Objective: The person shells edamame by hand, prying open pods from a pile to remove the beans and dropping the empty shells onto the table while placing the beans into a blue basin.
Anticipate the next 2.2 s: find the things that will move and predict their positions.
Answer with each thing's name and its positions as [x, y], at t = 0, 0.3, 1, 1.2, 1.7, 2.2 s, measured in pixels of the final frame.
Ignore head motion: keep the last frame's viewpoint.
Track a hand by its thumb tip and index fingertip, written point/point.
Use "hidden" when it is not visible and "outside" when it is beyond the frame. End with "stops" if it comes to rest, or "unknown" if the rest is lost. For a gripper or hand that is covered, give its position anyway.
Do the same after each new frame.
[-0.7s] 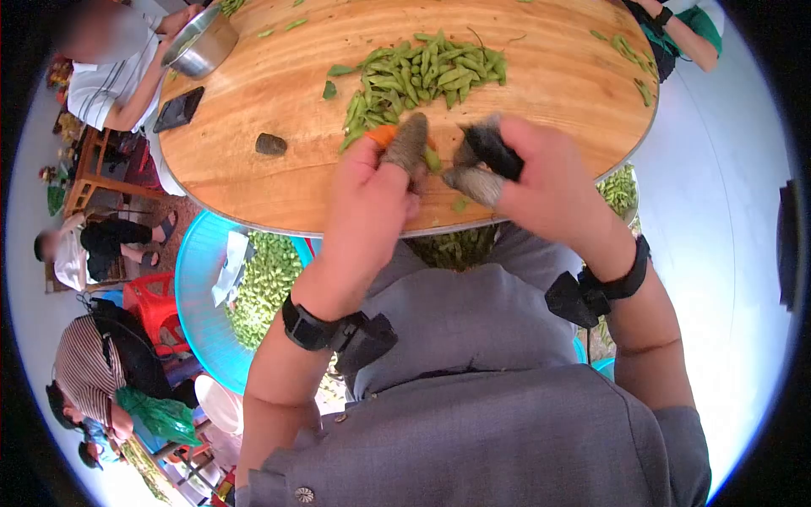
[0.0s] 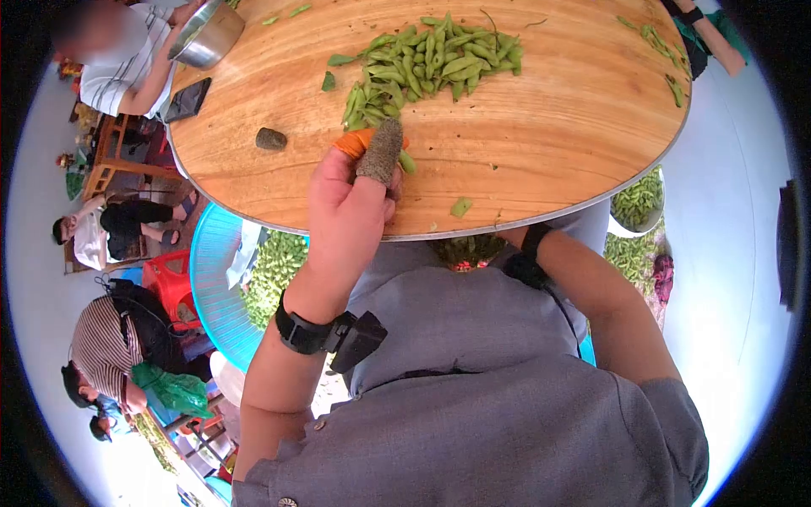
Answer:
right hand: [461, 209]/[453, 186] [427, 198]/[421, 175] [454, 208]/[451, 186] [456, 210]/[452, 188] [459, 213]/[451, 191] [451, 208]/[440, 185]

